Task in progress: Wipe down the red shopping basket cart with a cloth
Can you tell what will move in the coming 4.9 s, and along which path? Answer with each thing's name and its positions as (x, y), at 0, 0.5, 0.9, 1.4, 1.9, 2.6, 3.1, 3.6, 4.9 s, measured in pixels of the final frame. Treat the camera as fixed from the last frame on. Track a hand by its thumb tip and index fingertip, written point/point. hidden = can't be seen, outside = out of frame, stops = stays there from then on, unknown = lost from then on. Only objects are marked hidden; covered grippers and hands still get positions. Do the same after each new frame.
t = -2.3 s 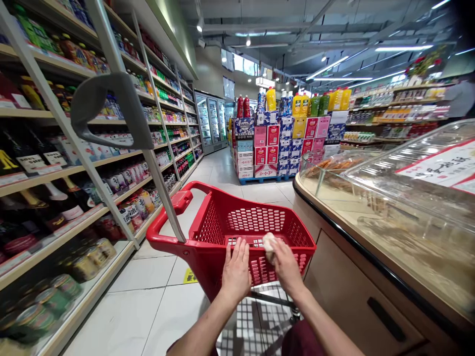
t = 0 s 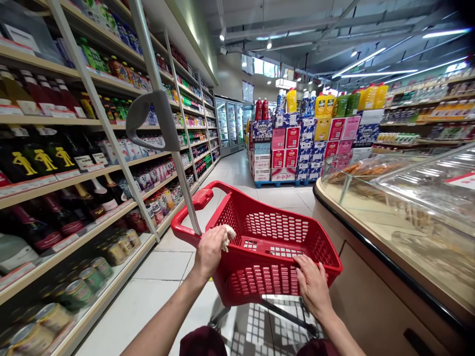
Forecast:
red shopping basket cart: (261, 245) (260, 244) (257, 242) (257, 244) (254, 241) (252, 242) (256, 239) (261, 240) (258, 244)
small white cloth: (228, 235) (230, 237) (267, 254) (247, 251) (291, 242) (261, 247) (291, 247) (306, 244) (222, 246)
left hand: (226, 238)/(232, 232) (229, 244)/(235, 236) (265, 259)/(269, 241) (240, 263)/(241, 240) (236, 260)/(239, 242) (239, 263)/(240, 244) (243, 261)/(245, 242) (251, 262)/(251, 240) (197, 255)/(203, 227)
right hand: (297, 271)/(293, 260) (298, 273)/(294, 261) (267, 265)/(267, 241) (257, 256)/(249, 246) (291, 250)/(288, 234) (271, 255)/(266, 244) (298, 253)/(293, 242) (299, 246)/(298, 235) (222, 263)/(212, 256)

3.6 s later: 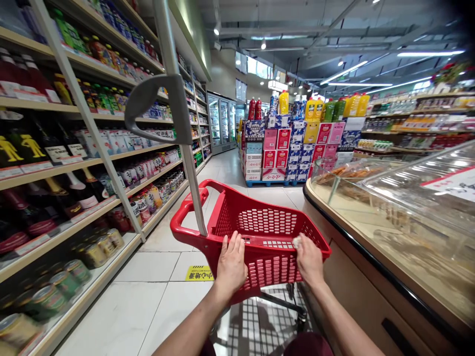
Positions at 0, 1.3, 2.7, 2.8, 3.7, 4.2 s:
small white cloth: (297, 241) (215, 246) (208, 196) (211, 214) (214, 207) (230, 240)
left hand: (244, 261)/(244, 239) (188, 256)/(195, 227) (190, 260)/(199, 230) (191, 259)/(199, 230) (213, 268)/(217, 238) (223, 251)/(223, 231)
right hand: (291, 244)/(289, 234) (215, 263)/(204, 257) (201, 217)/(184, 213) (205, 228)/(189, 227) (226, 224)/(208, 222) (240, 251)/(235, 235)

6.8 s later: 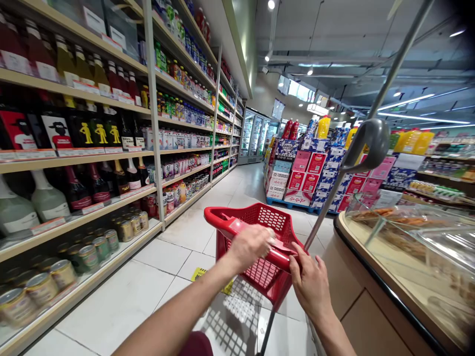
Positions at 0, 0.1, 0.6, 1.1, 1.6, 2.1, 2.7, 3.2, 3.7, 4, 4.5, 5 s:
red shopping basket cart: (258, 245) (257, 245) (260, 246) (266, 239) stops
small white cloth: (272, 238) (235, 221) (274, 242) (250, 223) (245, 225) (265, 235) (277, 235) (300, 252) (249, 224) (241, 225) (241, 225) (286, 241)
left hand: (268, 243)/(274, 237) (252, 228)/(259, 223) (265, 245)/(269, 236) (254, 230)/(258, 222) (251, 226)/(254, 219) (252, 241)/(258, 231) (279, 240)/(283, 236) (290, 256)/(297, 250) (259, 234)/(264, 224) (244, 233)/(249, 222) (238, 229)/(242, 218) (276, 243)/(282, 236)
right hand: (292, 259)/(290, 245) (292, 258)/(291, 244) (293, 258)/(289, 243) (297, 259)/(293, 245) (300, 259)/(295, 242) (300, 260)/(297, 244) (306, 262)/(308, 240) (314, 265)/(321, 242) (310, 262)/(316, 241) (308, 262)/(315, 241) (305, 263)/(310, 242) (305, 263)/(309, 242)

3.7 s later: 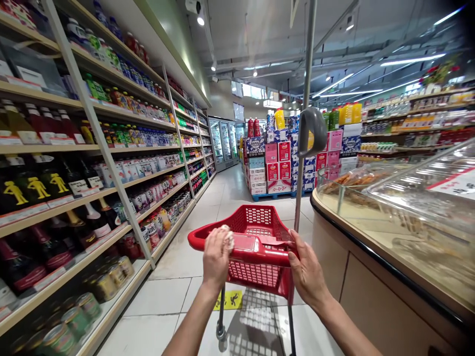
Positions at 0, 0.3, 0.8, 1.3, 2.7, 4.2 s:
red shopping basket cart: (252, 245) (252, 245) (253, 246) (252, 247) (252, 243) (269, 245)
small white cloth: (228, 237) (221, 241) (221, 240) (267, 242) (247, 242) (288, 238)
left hand: (240, 244)/(243, 232) (226, 248)/(228, 235) (220, 245)/(221, 233) (258, 247)/(262, 238) (238, 258)/(238, 233) (267, 261)/(259, 257)
right hand: (292, 255)/(292, 232) (290, 256)/(291, 233) (289, 258)/(287, 236) (288, 258)/(287, 235) (256, 252)/(245, 244) (292, 257)/(281, 238)

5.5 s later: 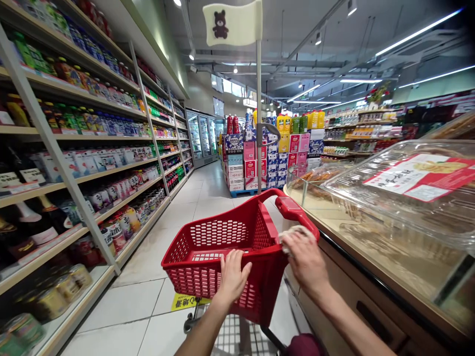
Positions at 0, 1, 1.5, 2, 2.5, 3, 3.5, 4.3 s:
red shopping basket cart: (234, 252) (234, 248) (234, 248) (231, 248) (233, 261) (233, 276) (239, 278) (245, 280)
small white cloth: (295, 235) (275, 254) (270, 251) (270, 228) (293, 247) (314, 239) (285, 250) (301, 243)
left hand: (245, 265)/(242, 252) (275, 250)/(275, 245) (266, 254)/(270, 253) (234, 267)/(233, 247) (237, 281)/(235, 255) (243, 295)/(238, 263) (244, 302)/(245, 265) (248, 307)/(251, 268)
right hand: (290, 253)/(280, 238) (279, 251)/(275, 247) (283, 258)/(271, 243) (284, 241)/(270, 233) (304, 269)/(294, 256) (324, 265)/(306, 247) (305, 262)/(288, 250) (308, 263)/(291, 249)

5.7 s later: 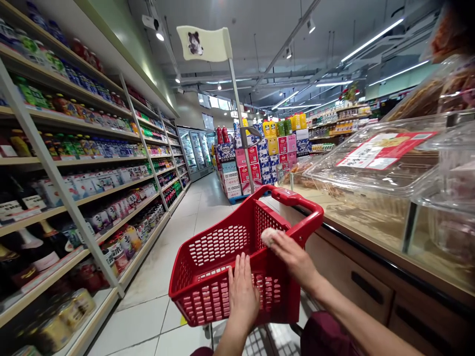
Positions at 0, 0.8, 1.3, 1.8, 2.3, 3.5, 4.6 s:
small white cloth: (269, 236) (283, 252) (274, 242) (284, 227) (287, 222) (276, 229) (265, 236)
left hand: (247, 290)/(248, 258) (247, 290)/(248, 258) (248, 290)/(247, 258) (246, 290)/(248, 258) (245, 290)/(248, 258) (241, 290)/(238, 260) (221, 297)/(221, 268)
right hand: (281, 252)/(268, 243) (293, 271)/(283, 259) (282, 269)/(271, 258) (295, 235)/(281, 229) (299, 233)/(283, 228) (282, 250)/(267, 238) (271, 255)/(258, 245)

